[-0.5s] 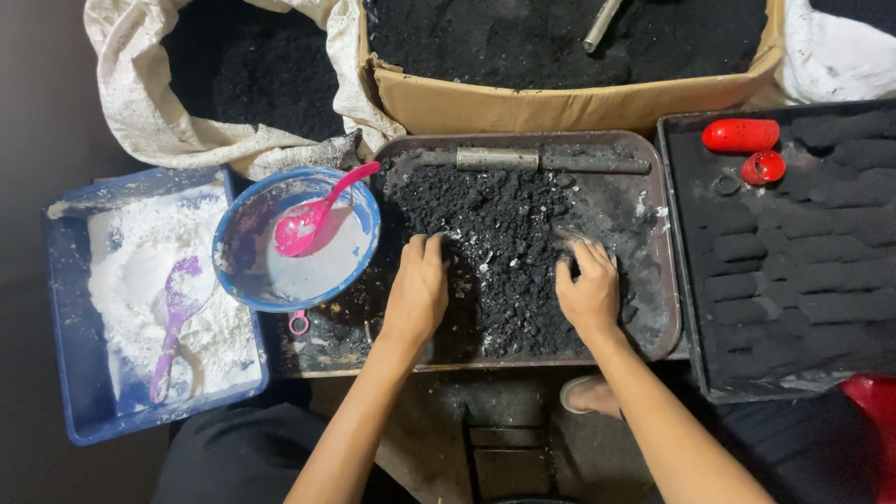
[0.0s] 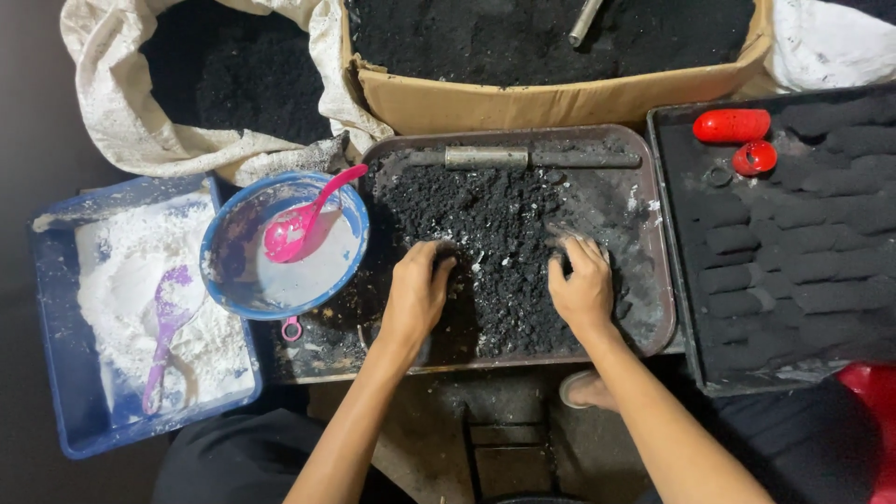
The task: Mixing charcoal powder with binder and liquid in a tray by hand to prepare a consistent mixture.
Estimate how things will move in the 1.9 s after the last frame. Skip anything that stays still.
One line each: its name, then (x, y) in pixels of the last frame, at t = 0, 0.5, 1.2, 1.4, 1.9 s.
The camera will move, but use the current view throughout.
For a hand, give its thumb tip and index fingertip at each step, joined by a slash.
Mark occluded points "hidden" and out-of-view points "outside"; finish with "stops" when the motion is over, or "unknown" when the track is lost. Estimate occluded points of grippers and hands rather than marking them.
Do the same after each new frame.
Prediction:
left hand: (451, 257)/(453, 250) (473, 255)/(458, 270) (472, 250)/(471, 250) (464, 260)/(452, 265) (467, 262)/(432, 214)
right hand: (558, 255)/(558, 253) (560, 254)/(557, 251) (558, 253)/(557, 248) (558, 254)/(557, 250) (569, 270)/(572, 244)

